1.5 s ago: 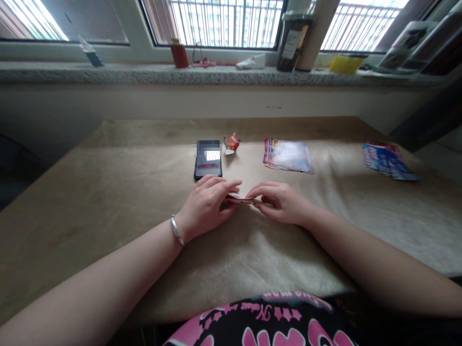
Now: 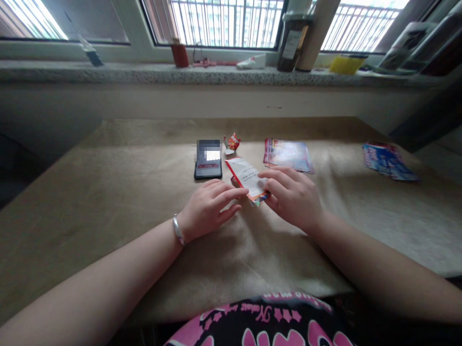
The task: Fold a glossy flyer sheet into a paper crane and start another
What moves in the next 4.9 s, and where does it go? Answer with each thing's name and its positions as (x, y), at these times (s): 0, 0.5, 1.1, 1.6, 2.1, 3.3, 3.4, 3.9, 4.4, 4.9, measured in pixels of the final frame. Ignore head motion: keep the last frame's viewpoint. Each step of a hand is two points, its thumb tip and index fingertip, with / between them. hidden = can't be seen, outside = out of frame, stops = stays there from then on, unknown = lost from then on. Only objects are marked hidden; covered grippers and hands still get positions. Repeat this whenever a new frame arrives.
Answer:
left hand: (239, 207)/(247, 194) (236, 205)/(242, 203) (237, 202)/(239, 203) (237, 206)/(241, 201) (235, 201)/(236, 199) (235, 199)/(237, 196) (235, 199)/(237, 195) (236, 199)/(238, 193) (235, 199)/(237, 196) (233, 197)/(235, 195)
right hand: (264, 192)/(263, 194) (259, 202)/(257, 207) (257, 200)/(257, 202) (259, 200)/(258, 201) (258, 200)/(256, 198) (260, 198)/(258, 199) (259, 200)/(258, 200) (257, 201)/(260, 200) (257, 202)/(258, 201) (262, 200)/(261, 200)

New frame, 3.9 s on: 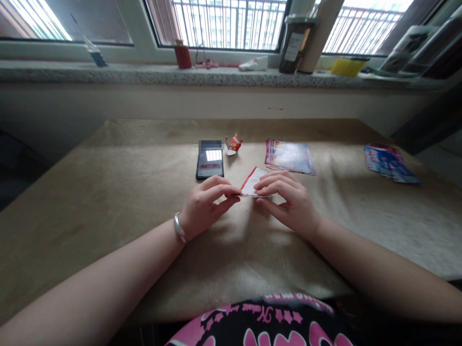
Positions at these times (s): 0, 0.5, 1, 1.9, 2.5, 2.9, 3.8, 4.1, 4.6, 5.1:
glossy flyer sheet with colorful front and white back: (255, 183) (254, 183) (253, 182) (251, 183) (249, 183) (248, 184) stops
left hand: (238, 199)/(240, 193) (237, 199)/(238, 196) (235, 197)/(237, 195) (240, 201)/(242, 199) (243, 203)/(240, 204) (243, 203)/(240, 203) (242, 205)/(239, 208) stops
right hand: (259, 201)/(261, 200) (258, 202)/(259, 201) (264, 200)/(263, 201) (257, 204)/(256, 208) (250, 203)/(248, 206) (251, 203)/(247, 205) (252, 202)/(250, 206) (253, 202)/(251, 205) (254, 200)/(252, 203) (256, 196)/(255, 199)

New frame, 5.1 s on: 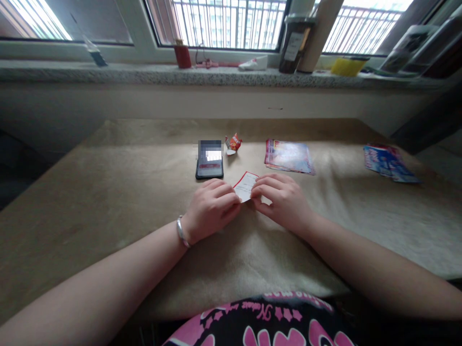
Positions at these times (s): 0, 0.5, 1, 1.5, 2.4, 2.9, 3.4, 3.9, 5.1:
glossy flyer sheet with colorful front and white back: (246, 186) (248, 186) (255, 179) (249, 181) (249, 186) (248, 185) (245, 193) stops
left hand: (239, 203)/(236, 206) (240, 202)/(237, 204) (230, 190)/(235, 186) (229, 188)/(232, 184) (232, 198)/(242, 190) (233, 200)/(236, 193) (227, 188)/(228, 184) (231, 195)/(231, 188) (242, 216)/(253, 211)
right hand: (255, 196)/(255, 199) (257, 194)/(257, 198) (268, 187)/(268, 189) (261, 196)/(259, 197) (267, 186)/(259, 180) (268, 188)/(265, 191) (269, 200)/(266, 203) (270, 204)/(266, 208) (260, 200)/(256, 203)

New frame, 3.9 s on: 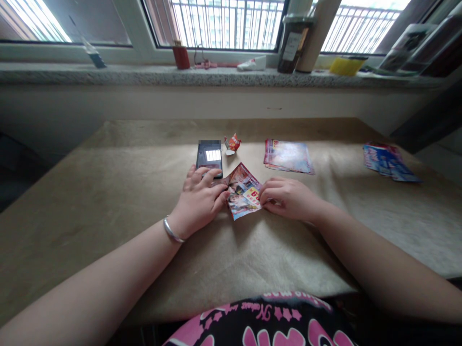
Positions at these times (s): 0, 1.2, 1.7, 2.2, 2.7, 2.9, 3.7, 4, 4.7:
left hand: (228, 195)/(229, 188) (240, 216)/(251, 211) (242, 223)/(254, 211) (242, 228)/(256, 216) (242, 232)/(257, 219) (243, 233)/(256, 219) (241, 226)/(250, 210) (241, 221)/(245, 192) (234, 207)/(244, 184)
right hand: (268, 203)/(264, 208) (258, 200)/(254, 203) (260, 195)/(258, 197) (259, 193)/(257, 194) (261, 189)/(258, 187) (261, 188)/(258, 187) (262, 192)/(261, 191) (262, 193)/(261, 186) (259, 199)/(256, 200)

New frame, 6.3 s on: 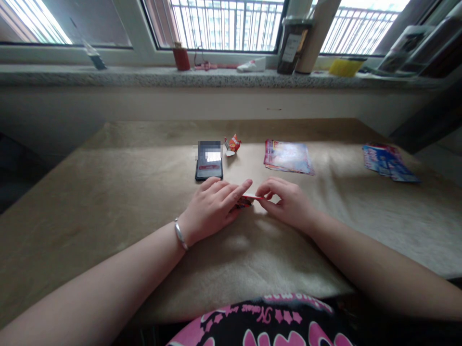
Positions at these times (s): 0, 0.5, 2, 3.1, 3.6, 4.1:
glossy flyer sheet with colorful front and white back: (245, 200) (245, 206) (244, 187) (248, 192) stops
left hand: (240, 209)/(250, 183) (239, 208)/(249, 189) (239, 205)/(242, 204) (239, 205)/(239, 204) (237, 202)/(235, 204) (239, 206)/(237, 209)
right hand: (263, 199)/(260, 200) (255, 209)/(252, 207) (259, 199)/(256, 200) (256, 204)/(252, 205) (257, 203)/(253, 203) (254, 207)/(250, 209)

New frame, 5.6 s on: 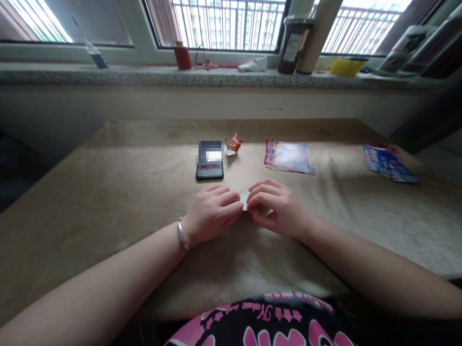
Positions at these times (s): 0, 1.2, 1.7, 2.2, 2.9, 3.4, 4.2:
glossy flyer sheet with colorful front and white back: (245, 196) (246, 192) (247, 190) (243, 190) (241, 204) (241, 206) (248, 200)
left hand: (242, 209)/(236, 213) (238, 205)/(235, 209) (231, 194)/(232, 186) (231, 188)/(234, 182) (234, 196)/(236, 201) (235, 201)/(237, 204) (242, 208)/(244, 188)
right hand: (253, 208)/(249, 212) (258, 200)/(256, 203) (258, 201)/(258, 176) (258, 197)/(250, 179) (255, 202)/(248, 189) (254, 209)/(244, 194) (261, 191)/(254, 185)

